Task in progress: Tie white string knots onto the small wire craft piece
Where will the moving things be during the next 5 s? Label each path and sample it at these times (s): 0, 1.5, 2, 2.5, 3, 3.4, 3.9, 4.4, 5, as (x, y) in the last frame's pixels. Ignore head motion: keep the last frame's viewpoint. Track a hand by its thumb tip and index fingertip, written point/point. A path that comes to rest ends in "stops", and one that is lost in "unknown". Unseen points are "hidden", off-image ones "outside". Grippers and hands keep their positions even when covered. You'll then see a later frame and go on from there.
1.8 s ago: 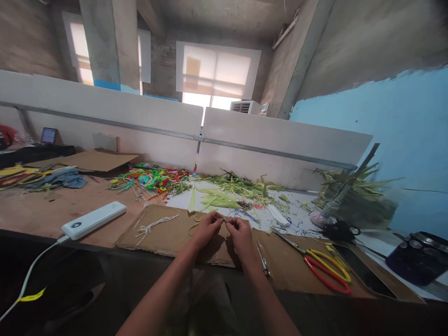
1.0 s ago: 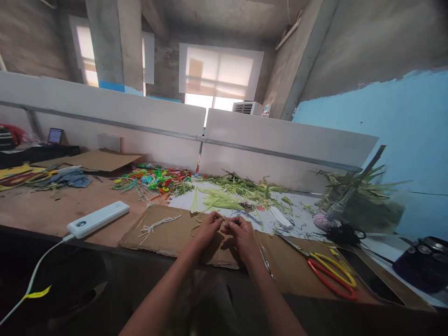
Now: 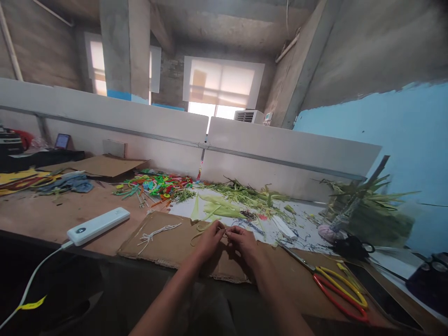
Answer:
white knotted string piece: (225, 231) (232, 231) (233, 231) (233, 231) (233, 228) (229, 224) (224, 227) (221, 226) (230, 219)
left hand: (224, 229)/(225, 232) (230, 232)/(227, 237) (231, 232)/(230, 240) (233, 237)/(231, 241) (233, 232)/(232, 235) (232, 227)/(227, 232) (226, 224)/(222, 228) (214, 216)/(211, 223) (210, 214)/(207, 220)
right hand: (226, 232)/(228, 233) (235, 224)/(236, 225) (236, 223)/(237, 225) (236, 223)/(237, 225) (234, 221)/(235, 222) (230, 224)/(231, 225) (226, 229)/(227, 231) (231, 231)/(233, 236) (253, 219)/(252, 225)

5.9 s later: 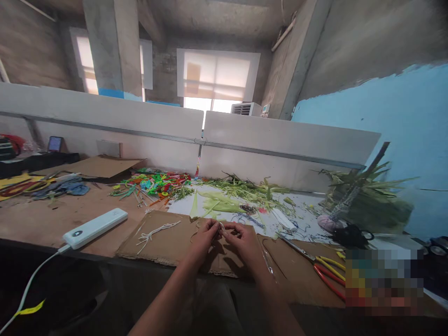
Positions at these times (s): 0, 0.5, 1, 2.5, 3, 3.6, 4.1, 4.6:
white knotted string piece: (222, 227) (229, 228) (230, 228) (232, 230) (232, 231) (230, 234) stops
left hand: (222, 222)/(220, 229) (226, 228)/(223, 233) (227, 229)/(224, 234) (232, 236)/(230, 237) (231, 235)/(228, 238) (230, 233)/(227, 237) (229, 234)/(228, 238) (229, 233)/(228, 233)
right hand: (224, 231)/(223, 229) (235, 229)/(236, 226) (236, 230)/(235, 228) (235, 233)/(232, 233) (236, 232)/(234, 233) (233, 232)/(231, 233) stops

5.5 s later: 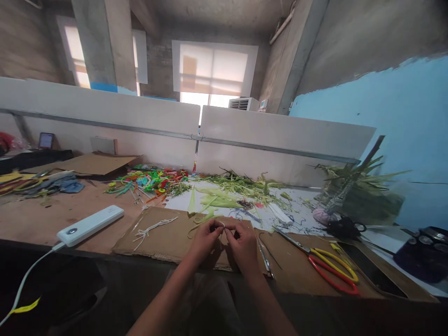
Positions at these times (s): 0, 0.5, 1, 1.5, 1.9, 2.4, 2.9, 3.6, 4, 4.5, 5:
left hand: (223, 228)/(223, 229) (222, 229)/(222, 231) (222, 228)/(222, 229) (225, 229)/(225, 230) (226, 229)/(225, 231) (225, 228)/(225, 231) (228, 231)/(224, 232) (225, 228)/(224, 230) (223, 226)/(222, 229) (224, 227)/(222, 229) (216, 220)/(214, 224)
right hand: (228, 229)/(225, 230) (229, 230)/(227, 232) (229, 229)/(228, 232) (229, 229)/(227, 230) (229, 228)/(227, 231) (229, 228)/(227, 230) (228, 229)/(227, 232) (229, 229)/(228, 231) (229, 229)/(228, 231) (228, 229)/(227, 232) (237, 233)/(237, 234)

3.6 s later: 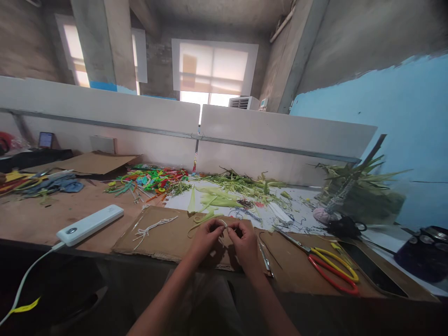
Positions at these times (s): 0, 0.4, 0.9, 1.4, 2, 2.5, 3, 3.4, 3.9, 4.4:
white knotted string piece: (225, 226) (225, 227) (225, 228) (225, 226) (234, 228) (226, 226) (225, 232) (216, 233) (177, 220) (157, 224)
left hand: (225, 227)/(225, 229) (223, 226)/(222, 228) (224, 226)/(222, 229) (216, 219)/(214, 223) (219, 218)/(216, 224) (224, 225)/(223, 227) (225, 227)/(222, 229) (216, 228)/(212, 229) (174, 221)/(172, 227) (145, 225)/(142, 232)
right hand: (229, 228)/(228, 230) (229, 228)/(228, 230) (228, 228)/(227, 232) (237, 232)/(237, 234) (244, 231)/(245, 232) (232, 226)/(234, 227) (233, 228)/(231, 216) (222, 231)/(222, 232) (189, 214)/(189, 216) (174, 217)/(171, 218)

